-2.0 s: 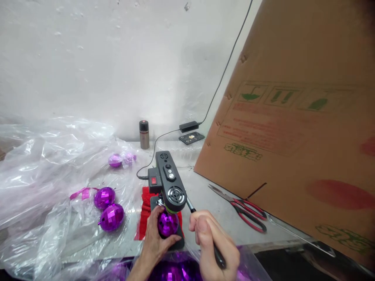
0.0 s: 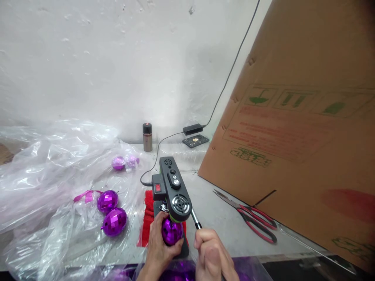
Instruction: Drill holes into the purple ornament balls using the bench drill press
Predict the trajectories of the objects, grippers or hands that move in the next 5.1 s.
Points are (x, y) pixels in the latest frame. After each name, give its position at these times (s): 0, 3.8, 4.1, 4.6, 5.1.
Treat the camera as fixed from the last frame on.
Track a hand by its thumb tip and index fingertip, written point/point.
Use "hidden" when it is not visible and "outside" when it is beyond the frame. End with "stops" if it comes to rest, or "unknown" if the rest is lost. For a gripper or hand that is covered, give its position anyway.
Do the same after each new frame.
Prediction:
purple faceted ornament ball: (172, 232) (80, 256) stops
purple faceted ornament ball: (119, 163) (108, 217) (145, 233) (162, 228) (167, 229)
drill press lever with black grip: (212, 258) (212, 255) (217, 253) (218, 258) (217, 256)
left hand: (176, 238)/(166, 215) (100, 201)/(116, 201) (136, 221)/(144, 217) (165, 230)/(152, 216) (172, 232)/(158, 214)
right hand: (211, 241)/(197, 260) (204, 224)/(194, 247) (206, 224)/(199, 250) (208, 229)/(200, 255) (205, 230)/(199, 252)

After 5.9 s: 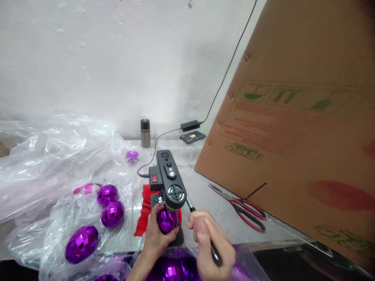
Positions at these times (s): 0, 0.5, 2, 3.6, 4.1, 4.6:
purple faceted ornament ball: (167, 220) (168, 221) (169, 220) (89, 212) stops
purple faceted ornament ball: (132, 156) (132, 156) (132, 156) (132, 156) (117, 162) (108, 216)
drill press lever with black grip: (207, 241) (204, 238) (198, 243) hidden hidden hidden
left hand: (174, 226)/(161, 207) (173, 227)/(162, 208) (173, 227)/(162, 207) (131, 149)/(125, 152) (121, 157)/(118, 156) (97, 215)/(111, 213)
right hand: (199, 219)/(192, 237) (201, 225)/(193, 248) (197, 233)/(186, 252) unknown

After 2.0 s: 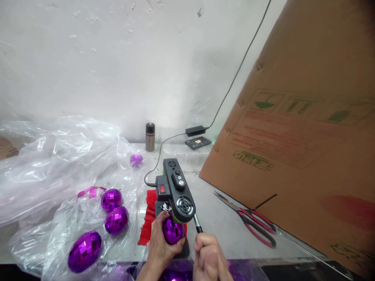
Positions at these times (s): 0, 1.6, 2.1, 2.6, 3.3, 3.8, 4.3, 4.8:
purple faceted ornament ball: (173, 229) (94, 217) stops
purple faceted ornament ball: (137, 161) (137, 161) (121, 165) (113, 224) (163, 224) (168, 227) (171, 227) (172, 227)
drill press lever with black grip: (209, 259) hidden hidden hidden (221, 251) (221, 252) (220, 256) (216, 256)
left hand: (178, 237)/(166, 215) (136, 153)/(130, 156) (127, 161)/(123, 160) (103, 222)/(116, 220) (170, 232)/(157, 212) (174, 240)/(164, 212) stops

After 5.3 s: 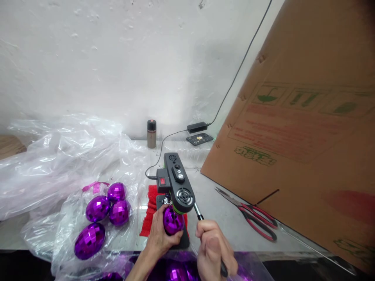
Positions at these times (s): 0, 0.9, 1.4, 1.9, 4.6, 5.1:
purple faceted ornament ball: (173, 220) (173, 220) outside outside hidden hidden
drill press lever with black grip: (213, 247) (220, 235) (211, 235) stops
left hand: (177, 230)/(167, 206) (177, 230)/(167, 205) outside/(119, 272) outside unknown
right hand: (209, 234)/(199, 251) (212, 214)/(201, 237) (208, 255)/(212, 234) unknown

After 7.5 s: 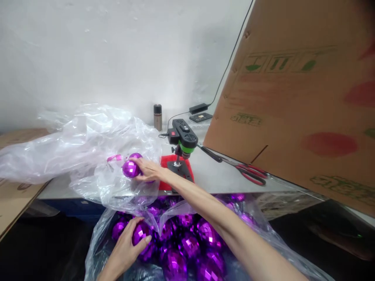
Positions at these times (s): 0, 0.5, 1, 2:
purple faceted ornament ball: (131, 168) (192, 244) hidden hidden
purple faceted ornament ball: (137, 158) (137, 158) (137, 158) (150, 245)
clear plastic bag of ornaments: (182, 242) (182, 242) (166, 206) (175, 231)
left hand: (146, 236)/(144, 219) (147, 215)/(151, 204) (146, 197)/(147, 205) (145, 194)/(146, 201)
right hand: (133, 179)/(128, 159) (205, 269)/(181, 223) (160, 210)/(156, 199) (154, 260)/(135, 247)

